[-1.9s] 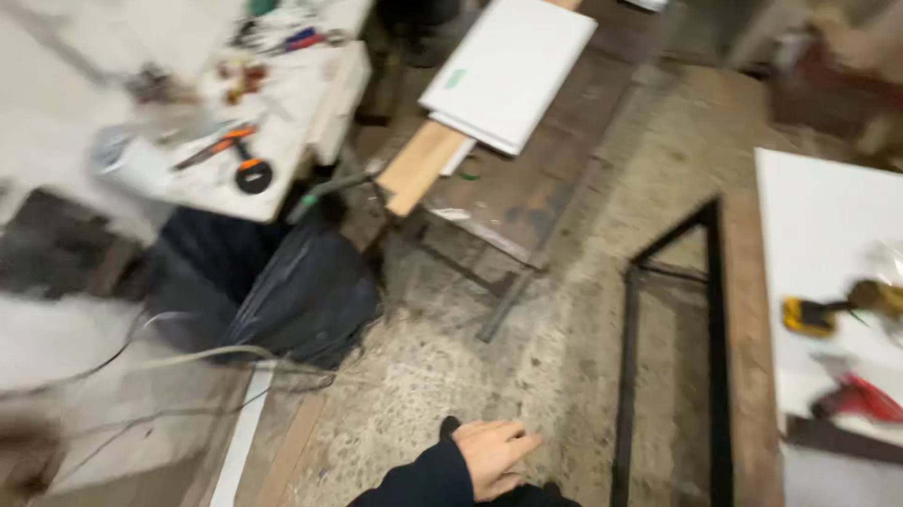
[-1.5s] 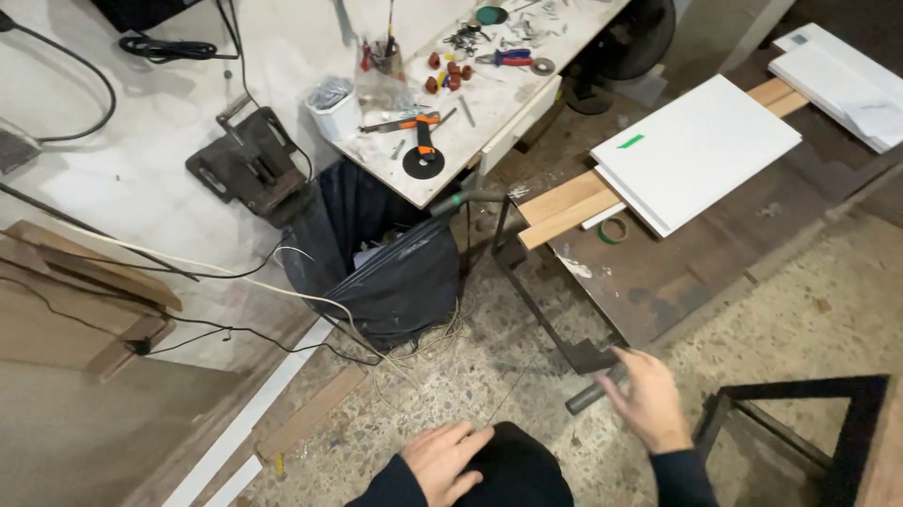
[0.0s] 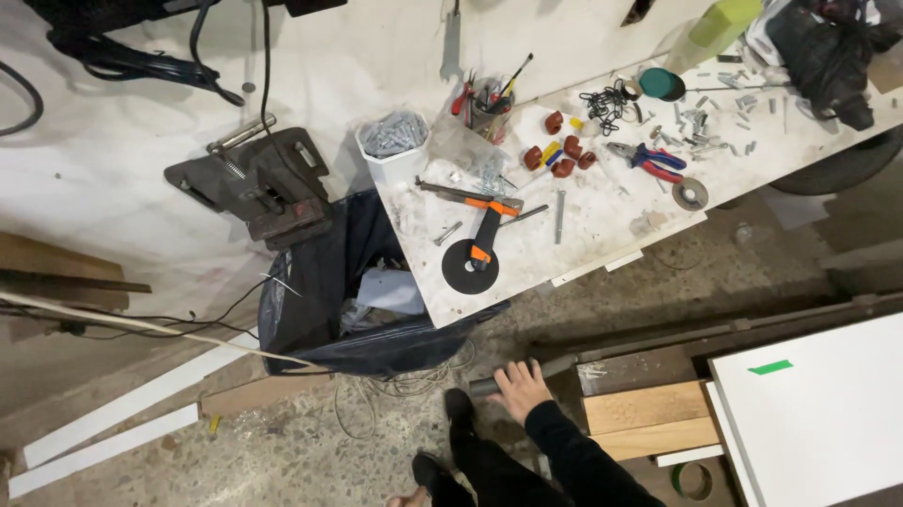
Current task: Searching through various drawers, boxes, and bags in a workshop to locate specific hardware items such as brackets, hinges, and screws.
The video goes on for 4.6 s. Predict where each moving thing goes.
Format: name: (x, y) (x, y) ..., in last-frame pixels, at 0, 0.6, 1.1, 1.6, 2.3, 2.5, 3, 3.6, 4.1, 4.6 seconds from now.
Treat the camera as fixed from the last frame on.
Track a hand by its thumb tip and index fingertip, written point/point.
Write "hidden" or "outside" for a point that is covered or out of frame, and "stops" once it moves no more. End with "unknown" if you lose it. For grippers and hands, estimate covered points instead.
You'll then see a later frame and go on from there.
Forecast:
small white metal bracket: hidden hidden hidden (493, 141) (564, 217) (536, 263) (535, 299) (531, 321) (553, 363) (557, 377)
white tool drawer: (621, 255) (621, 255) (621, 255) (621, 255) (621, 255) (621, 255) (591, 260) (601, 275) (614, 278) (615, 275)
right hand: (490, 394)/(501, 372) (545, 405)/(556, 380) (567, 357)/(578, 336) (489, 140)/(493, 138) (590, 230)/(593, 222) (593, 253)/(592, 255) (597, 257)/(584, 263) (617, 297)/(611, 301) (653, 339)/(650, 347) (664, 350)/(673, 343)

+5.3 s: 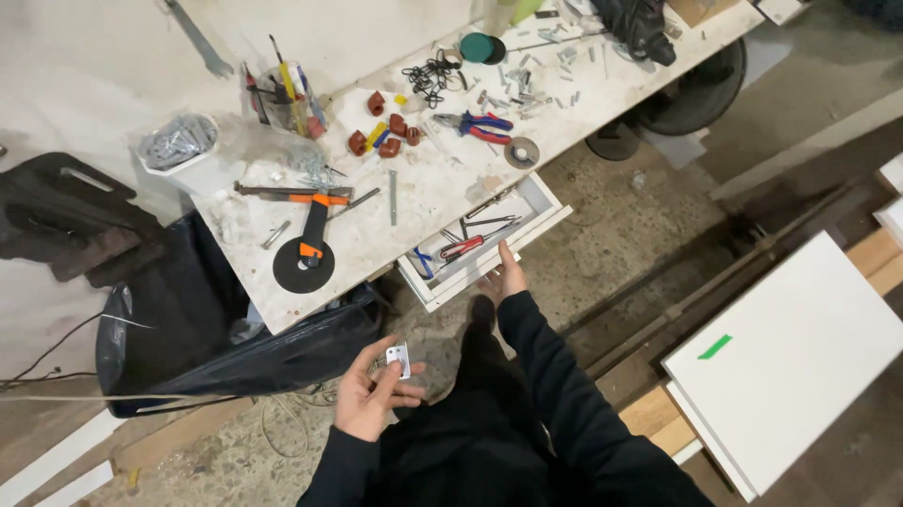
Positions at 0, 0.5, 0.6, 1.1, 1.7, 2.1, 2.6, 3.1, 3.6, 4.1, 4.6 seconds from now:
small white metal bracket: (398, 361) (421, 283) (438, 259) (477, 171) (473, 179) (467, 168) (492, 184) (491, 182) (482, 181) (479, 179) (456, 179)
white tool drawer: (480, 242) (453, 191) stops
clear plastic bag of silver screws: (289, 155) (289, 155) (289, 155) (289, 155) (252, 153) (233, 140) (250, 145) (246, 126) (244, 146) (222, 126) (222, 126)
clear bag of grey wall plugs: (178, 141) (178, 141) (178, 141) (178, 141) (178, 141) (178, 141) (178, 141) (178, 141) (178, 141) (178, 141) (142, 114)
black and orange handled tool: (315, 228) (315, 228) (315, 228) (315, 228) (315, 228) (315, 228) (315, 228) (315, 228) (301, 218) (287, 208) (275, 215)
left hand: (394, 363)/(393, 338) (424, 290)/(413, 270) (438, 262)/(425, 242) (311, 167)/(281, 152) (235, 165)/(231, 159) (207, 143)/(203, 136) (258, 158)/(250, 157) (236, 160)/(218, 132) (318, 213)/(285, 205) (253, 198)/(244, 204) (156, 144)/(124, 111)
right hand: (505, 244)/(494, 247) (489, 224)/(468, 239) (489, 222)/(467, 234) (479, 160)/(471, 169) (474, 166)/(466, 176) (472, 158)/(458, 163) (498, 173)/(484, 176) (495, 173)/(478, 176) (487, 172)/(472, 175) (484, 166)/(467, 173) (460, 168)/(446, 173)

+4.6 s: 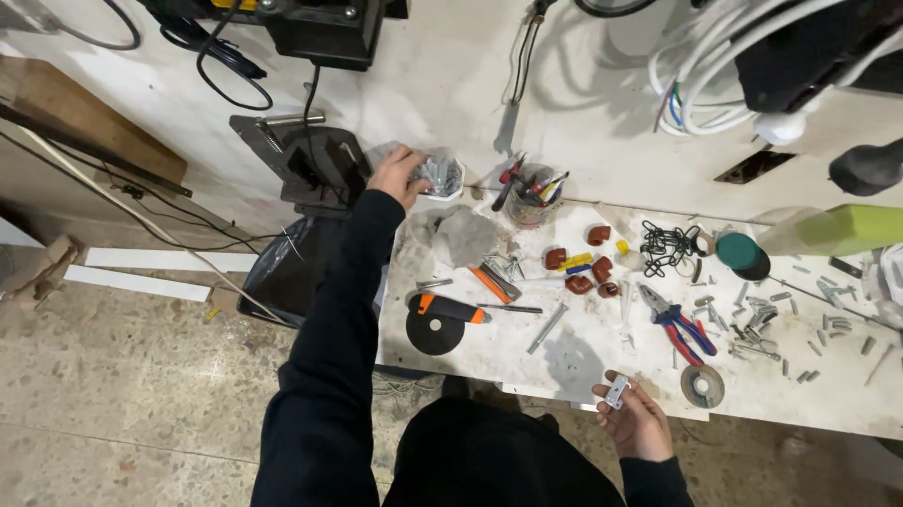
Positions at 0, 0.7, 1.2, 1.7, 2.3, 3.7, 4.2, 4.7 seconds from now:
small white metal bracket: (617, 392) (551, 339) (566, 341) (543, 321) (520, 302) (579, 343) (595, 375) (737, 411)
clear bag of grey wall plugs: (437, 172) (465, 292) (468, 290) (468, 290) (468, 290) (438, 260) (446, 158) (484, 174)
second clear bag of grey wall plugs: hidden (445, 176) (453, 168) (432, 217) (497, 287) (443, 169) hidden hidden
left hand: (427, 194)/(429, 163) (452, 259)/(444, 244) (433, 165)/(426, 160) (401, 208)/(407, 217) (428, 192)/(387, 156) (439, 280)/(439, 261) (411, 181)/(399, 153) unknown
right hand: (629, 389)/(612, 375) (562, 320)/(542, 327) (575, 321)/(556, 328) (537, 291)/(534, 309) (489, 292)/(506, 273) (553, 325)/(565, 315) (575, 352)/(587, 347) (717, 394)/(711, 387)

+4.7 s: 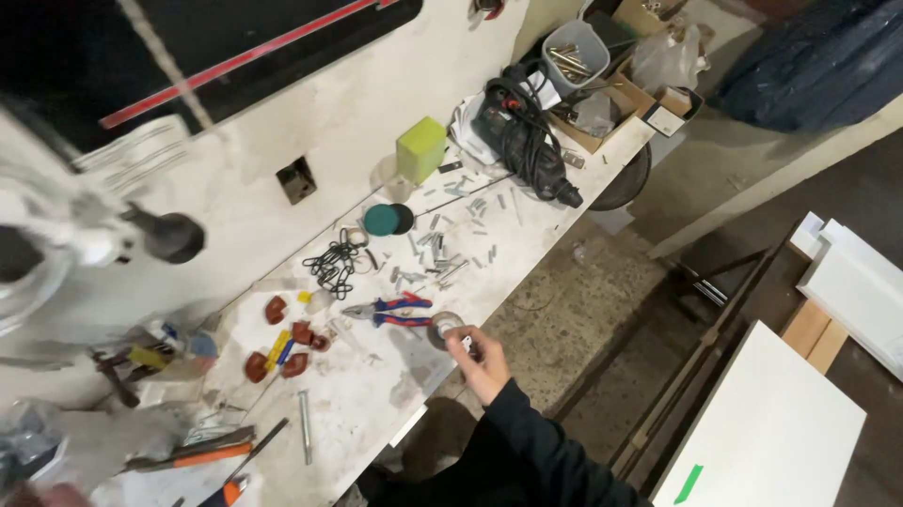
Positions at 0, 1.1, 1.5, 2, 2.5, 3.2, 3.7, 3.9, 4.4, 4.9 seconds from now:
small white metal bracket: (467, 344) hidden hidden hidden hidden hidden hidden hidden hidden (698, 95)
small crumpled clear plastic bag: (595, 113) (611, 80) (651, 44) (657, 19) (648, 47) outside stops
large clear plastic bag of brass screws: (666, 61) (666, 61) (666, 61) (666, 61) (666, 61) (677, 25) outside outside outside outside
right hand: (444, 348)/(443, 342) (605, 98)/(616, 81) (659, 40)/(662, 37) (646, 27)/(644, 25) (639, 100)/(627, 89) (717, 16)/(713, 12) outside outside (691, 79)/(688, 48) (746, 47)/outside

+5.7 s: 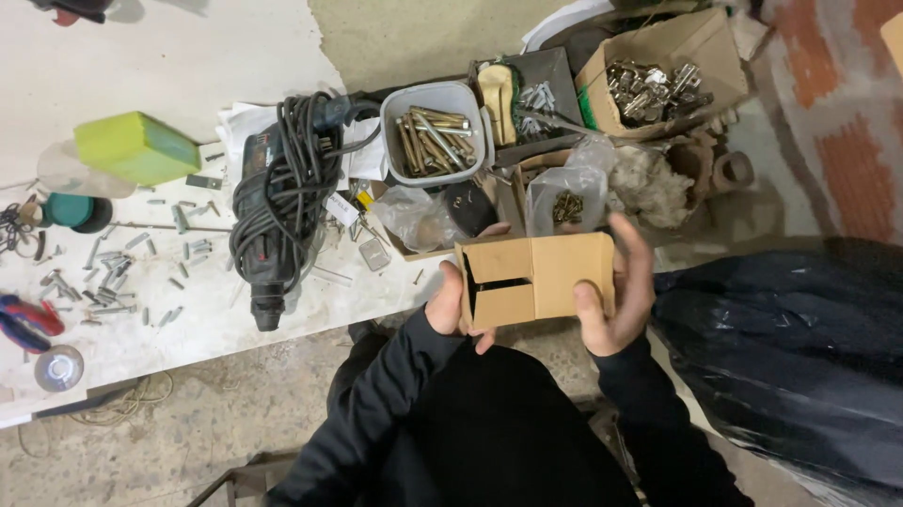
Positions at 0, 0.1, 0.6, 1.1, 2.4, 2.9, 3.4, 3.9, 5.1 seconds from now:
large clear plastic bag of brass screws: (567, 194) (567, 194) (567, 194) (567, 194) (567, 194) (567, 194) (567, 194) (620, 175) (627, 179)
small labelled cardboard box: (508, 282) (507, 278) (497, 274) (484, 283) (488, 287) (482, 296) (482, 311) (436, 309) (463, 302)
left hand: (434, 258)/(500, 226) (434, 261)/(500, 224) (439, 264)/(497, 222) (423, 277)/(485, 236) (461, 305)/(456, 256) (487, 314)/(473, 261) (470, 308)/(479, 279) (408, 300)/(441, 287) (437, 307)/(457, 280)
right hand: (581, 281)/(613, 225) (575, 275)/(609, 231) (540, 280)/(527, 251) (543, 278)/(599, 211) (495, 318)/(488, 260) (469, 352)/(483, 265) (517, 296)/(571, 227) (663, 171)/(666, 162) (651, 179)/(653, 169)

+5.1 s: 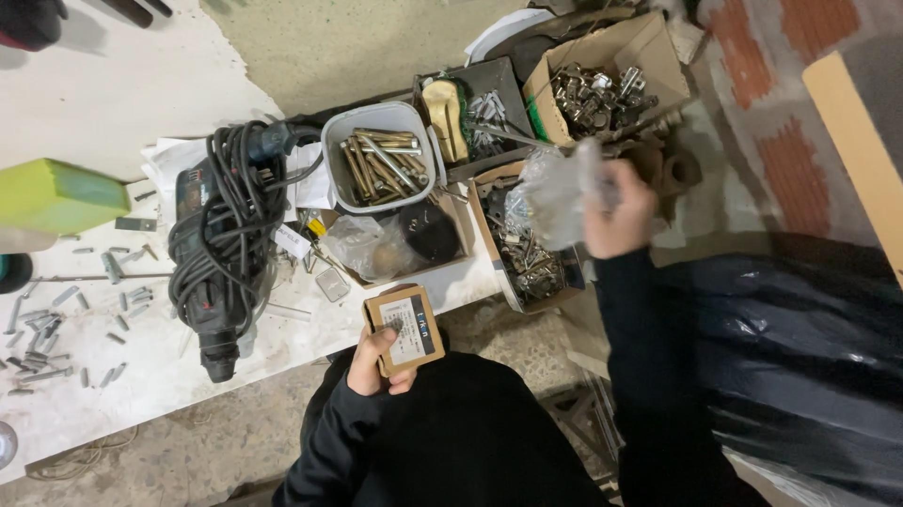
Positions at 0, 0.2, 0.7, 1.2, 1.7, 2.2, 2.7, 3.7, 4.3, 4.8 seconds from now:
small crumpled clear plastic bag: (364, 246) (364, 246) (364, 246) (364, 246) (364, 246) (364, 246) (364, 246) (398, 262) (403, 221) (284, 274)
large clear plastic bag of brass screws: (557, 194) (527, 199) (541, 192) (608, 202) (535, 203) (528, 191) stops
small labelled cardboard box: (405, 330) (404, 331) (392, 332) (393, 341) (378, 363) (351, 379) (352, 368) (349, 375) (344, 378) (193, 361)
left hand: (387, 330)/(407, 298) (387, 330)/(409, 296) (375, 333)/(396, 296) (380, 348)/(399, 296) (364, 375)/(380, 314) (340, 391)/(352, 333) (337, 381)/(347, 323) (334, 386)/(344, 327) (332, 393)/(336, 329) (168, 383)/(185, 319)
right hand: (588, 186)/(588, 177) (536, 216)/(528, 179) (555, 196)/(561, 194) (605, 214)/(620, 182) (517, 239)/(520, 185) (445, 217)/(436, 192) (442, 202)/(425, 177) (476, 252)/(447, 220) (454, 246)/(445, 208) (222, 374)/(193, 329)

